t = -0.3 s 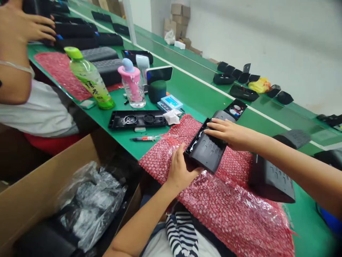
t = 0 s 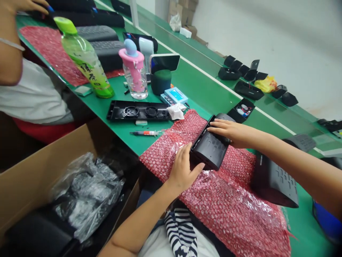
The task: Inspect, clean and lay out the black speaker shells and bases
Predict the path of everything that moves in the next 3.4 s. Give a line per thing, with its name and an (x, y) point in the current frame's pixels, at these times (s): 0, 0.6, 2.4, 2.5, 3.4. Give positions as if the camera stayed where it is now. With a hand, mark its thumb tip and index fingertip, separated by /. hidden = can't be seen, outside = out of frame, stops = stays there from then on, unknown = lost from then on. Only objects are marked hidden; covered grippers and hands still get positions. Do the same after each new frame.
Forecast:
black curved speaker shell: (214, 141) (213, 143) (201, 121) (201, 121) hidden
black speaker base with two drivers: (199, 145) (200, 159) hidden hidden hidden
left hand: (201, 162)/(191, 144) (196, 158)/(191, 144) (233, 120)/(229, 118) (234, 120)/(229, 118) unknown

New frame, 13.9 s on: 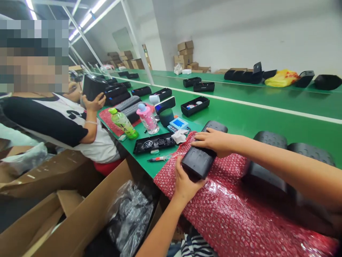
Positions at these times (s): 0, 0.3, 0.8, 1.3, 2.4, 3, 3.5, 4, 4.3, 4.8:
black speaker base with two drivers: (195, 171) (205, 154) (201, 148) (203, 150) (206, 158) (199, 173) (202, 171) (202, 172) stops
black curved speaker shell: (205, 148) (212, 120) (228, 110) (237, 113) (237, 114) (239, 114) (238, 113) (238, 112) (239, 111) (235, 110)
left hand: (204, 178)/(179, 157) (202, 163)/(188, 144) (215, 154)/(209, 154) (216, 156)/(212, 158) (203, 148)/(201, 151) (211, 187)/(203, 185) (221, 187)/(204, 185) (223, 189)/(203, 185) (225, 189)/(203, 188) (225, 194)/(203, 189)
right hand: (214, 151)/(191, 144) (219, 130)/(203, 112) (226, 117)/(219, 104) (227, 116)/(226, 105) (229, 117)/(233, 102) (231, 122)/(237, 102) (231, 121)/(239, 102) (230, 123)/(240, 102) (230, 123)/(241, 102) (224, 117)/(237, 97)

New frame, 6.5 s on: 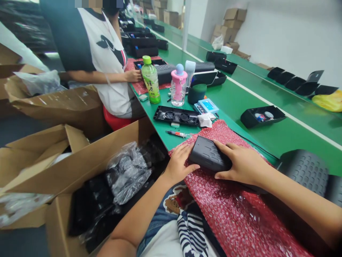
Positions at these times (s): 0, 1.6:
black speaker base with two drivers: (206, 169) (221, 177)
black curved speaker shell: (222, 160) (226, 165)
left hand: (200, 168)/(196, 144) (239, 179)/(236, 154)

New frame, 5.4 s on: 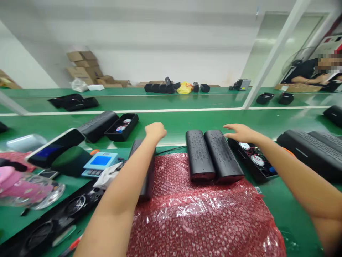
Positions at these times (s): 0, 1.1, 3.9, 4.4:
black curved speaker shell: (199, 153) (156, 135) hidden hidden
closed black speaker housing: (223, 155) hidden outside outside
left hand: (169, 132)/(163, 133) (107, 135)/(104, 116) outside outside
right hand: (225, 135)/(224, 127) (141, 127)/(135, 117) unknown

